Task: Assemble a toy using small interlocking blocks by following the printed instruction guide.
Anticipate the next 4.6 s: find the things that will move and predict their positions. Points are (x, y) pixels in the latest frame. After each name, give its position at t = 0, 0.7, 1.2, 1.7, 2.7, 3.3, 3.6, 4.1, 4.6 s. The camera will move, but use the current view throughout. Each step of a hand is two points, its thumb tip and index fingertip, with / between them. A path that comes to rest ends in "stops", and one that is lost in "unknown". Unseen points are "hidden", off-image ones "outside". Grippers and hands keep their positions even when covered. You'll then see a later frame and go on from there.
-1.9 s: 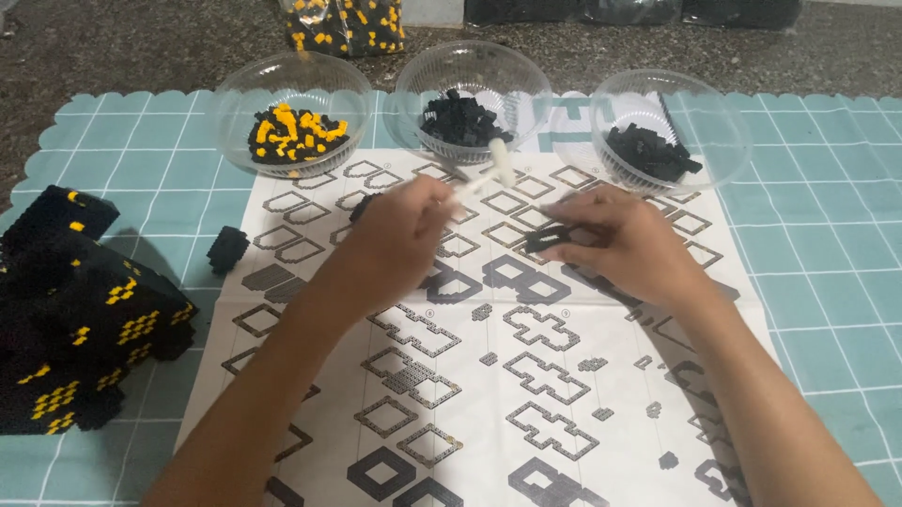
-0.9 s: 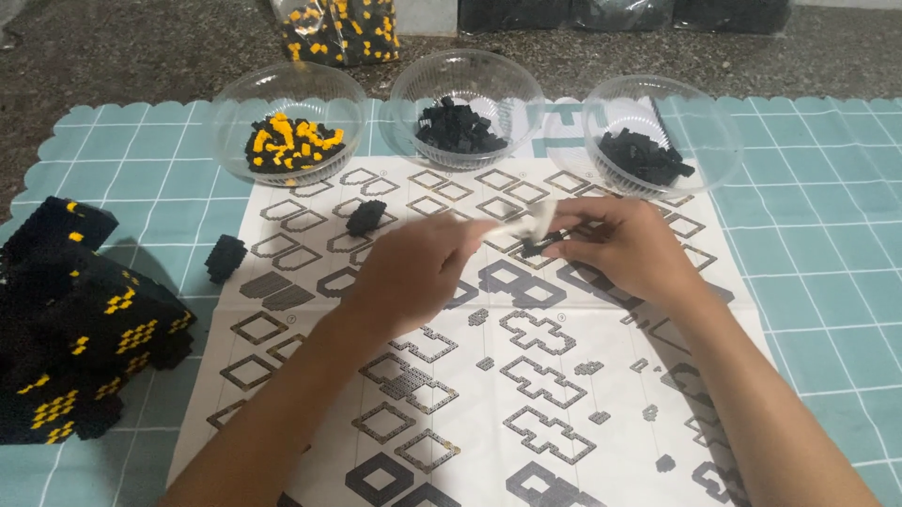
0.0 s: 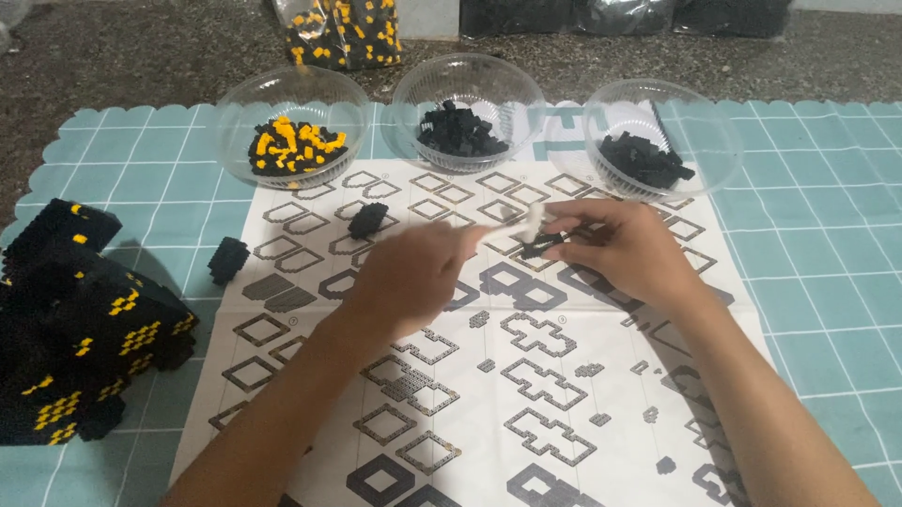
small white plastic hammer: (513, 227) (525, 233) (536, 230) (533, 207) (523, 221) (516, 199) (506, 165) (517, 207) (523, 227)
small black block frame assembly: (541, 245) (545, 245) (544, 246) (544, 242) (544, 244) (541, 241) (553, 221) (573, 207) (561, 218)
left hand: (467, 232)/(474, 231) (476, 239)/(497, 230) (492, 240)/(510, 228) (479, 225)/(500, 211) (476, 227)/(495, 221) (474, 221)/(492, 207) (459, 198)/(474, 174) (470, 222)/(486, 214) (491, 224)/(506, 218)
right hand: (550, 257)/(543, 217) (549, 259)/(545, 224) (549, 257)/(549, 218) (551, 261)/(547, 223) (547, 260)/(543, 226) (551, 255)/(546, 219) (563, 245)/(560, 222) (573, 226)/(569, 215) (561, 236)/(559, 231)

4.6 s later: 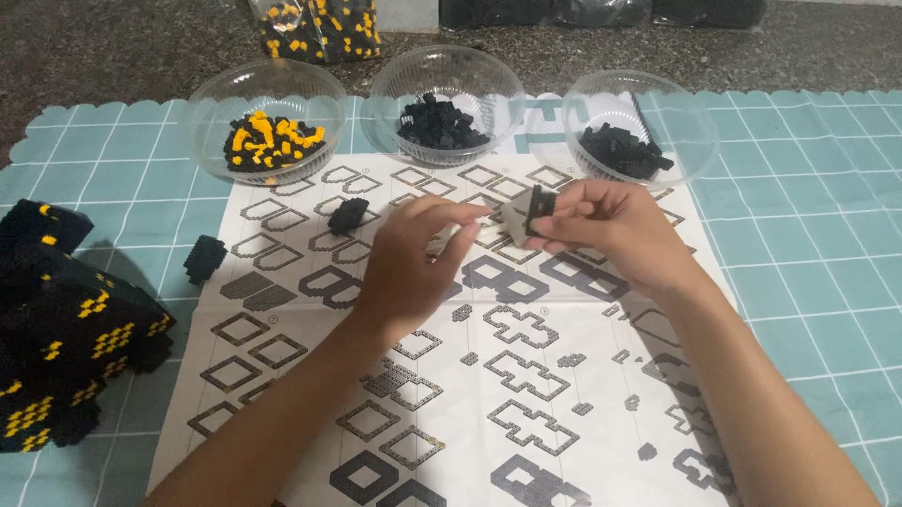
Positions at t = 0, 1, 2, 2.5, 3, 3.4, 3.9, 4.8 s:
small white plastic hammer: (502, 220) hidden (457, 240) hidden hidden hidden hidden (492, 208)
small black block frame assembly: (540, 210) (523, 232) (482, 230) (140, 128) (167, 126) (162, 126) (160, 123) (483, 216)
left hand: (470, 217)/(485, 211) (490, 256)/(508, 227) (472, 205)/(471, 195) (122, 128)/(132, 114) (166, 132)/(163, 112) (159, 133)/(160, 110) (151, 126)/(163, 109) (483, 221)/(477, 187)
right hand: (541, 228)/(538, 223) (521, 249)/(523, 241) (496, 266)/(485, 247) (278, 106)/(275, 109) (293, 128)/(290, 116) (258, 97)/(229, 80) (294, 136)/(294, 134) (514, 225)/(514, 198)

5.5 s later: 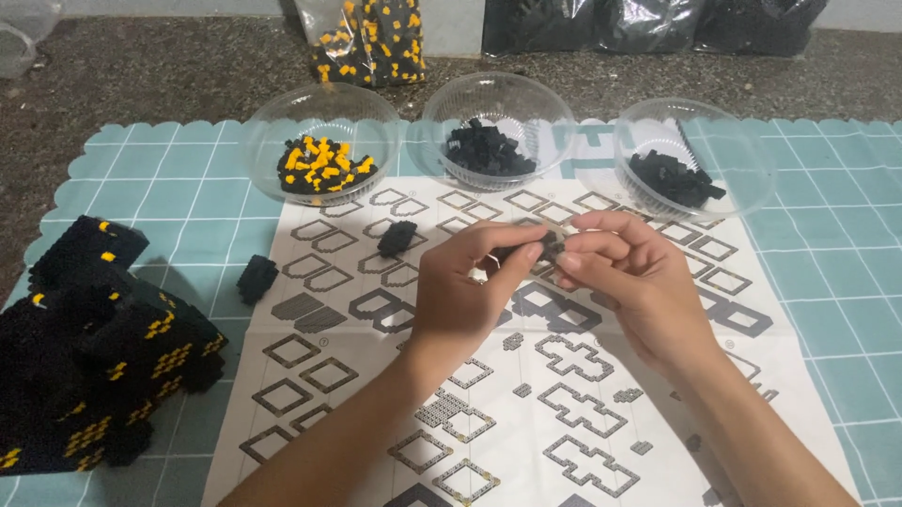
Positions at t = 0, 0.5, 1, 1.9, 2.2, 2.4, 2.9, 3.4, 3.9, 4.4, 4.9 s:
small white plastic hammer: (551, 234) (549, 237) (547, 240) (516, 261) (518, 265) (525, 259) (551, 246) (542, 247) (543, 248) (543, 253) (546, 256)
small black block frame assembly: (536, 248) (532, 252) (525, 256) (565, 247) (550, 271) (540, 277) (538, 272) (540, 273) (539, 276) stops
left hand: (536, 245)/(542, 226) (536, 247)/(543, 229) (532, 249)/(538, 234) (473, 341)/(489, 311) (497, 262)/(507, 258) (516, 262)/(525, 248) (519, 272)/(532, 251) (524, 273)/(534, 255) (525, 277)/(531, 259) stops
right hand: (566, 264)/(569, 221) (561, 271)/(569, 229) (546, 270)/(563, 229) (587, 239)/(576, 231) (551, 271)/(545, 236) (534, 289)/(537, 237) (546, 290)/(543, 232) stops

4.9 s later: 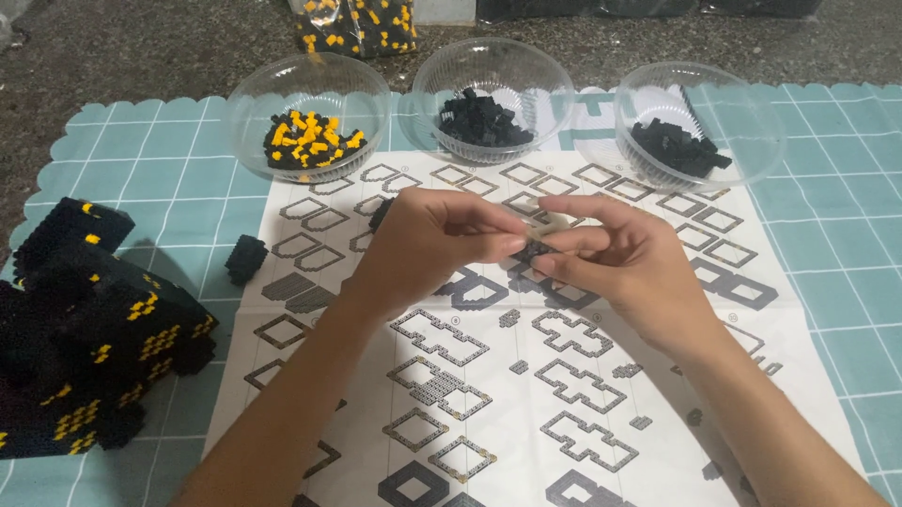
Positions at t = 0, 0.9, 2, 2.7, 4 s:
small white plastic hammer: (543, 225) (544, 225) (543, 234) (538, 240) (532, 244)
small black block frame assembly: (533, 252) (534, 252) (529, 262) (524, 269) (522, 273)
left hand: (517, 244)/(523, 235) (521, 245)/(523, 234) (515, 257)/(523, 241) (512, 267)/(524, 241) (506, 268)/(519, 249)
right hand: (545, 263)/(537, 204) (547, 262)/(540, 202) (537, 272)/(530, 214) (535, 275)/(525, 219) (530, 282)/(520, 221)

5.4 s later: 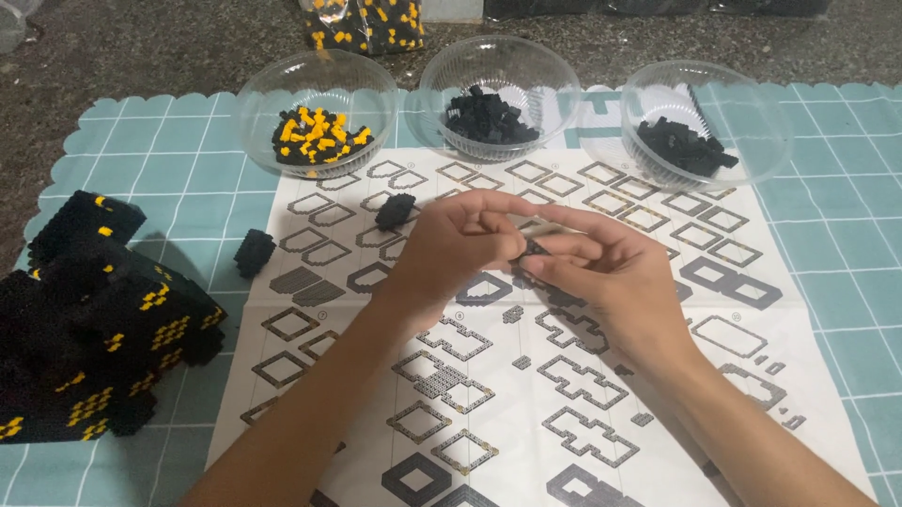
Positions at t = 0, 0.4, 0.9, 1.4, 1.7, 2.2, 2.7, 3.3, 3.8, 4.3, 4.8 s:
small white plastic hammer: (533, 228) (499, 242) (526, 229) (558, 212) (561, 210) (540, 217) (548, 195) (562, 198) (566, 186) (550, 195) hidden
small black block frame assembly: (533, 251) (547, 245) (546, 248) (556, 245) (558, 244) (566, 245) (555, 250) (555, 261) (565, 249) stops
left hand: (514, 247)/(536, 219) (532, 237)/(547, 201) (541, 256)/(549, 197) (559, 250)/(554, 194) (562, 250)/(555, 194) (553, 245)/(556, 194) (544, 225)/(549, 215) (558, 237)/(557, 217) (563, 249)/(545, 186) (560, 250)/(544, 188) (559, 251)/(542, 180)
right hand: (533, 268)/(532, 213) (536, 267)/(541, 196) (551, 266)/(558, 197) (563, 262)/(578, 199) (565, 268)/(582, 200) (556, 269)/(568, 192) (577, 231)/(560, 202) (580, 233)/(571, 192) (589, 224)/(587, 174) stops

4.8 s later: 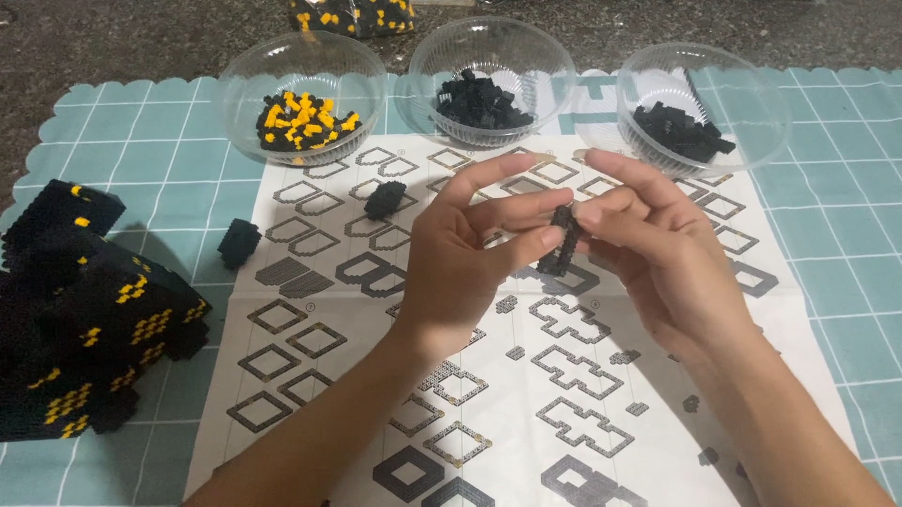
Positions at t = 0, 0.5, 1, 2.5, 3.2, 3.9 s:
left hand: (555, 236)/(536, 163) (554, 237)/(536, 162) (554, 239)/(537, 163) (489, 226)/(495, 241) (488, 219)/(496, 237) (488, 216)/(494, 237)
right hand: (587, 213)/(583, 162) (585, 209)/(581, 162) (582, 216)/(581, 161) (573, 250)/(564, 215) stops

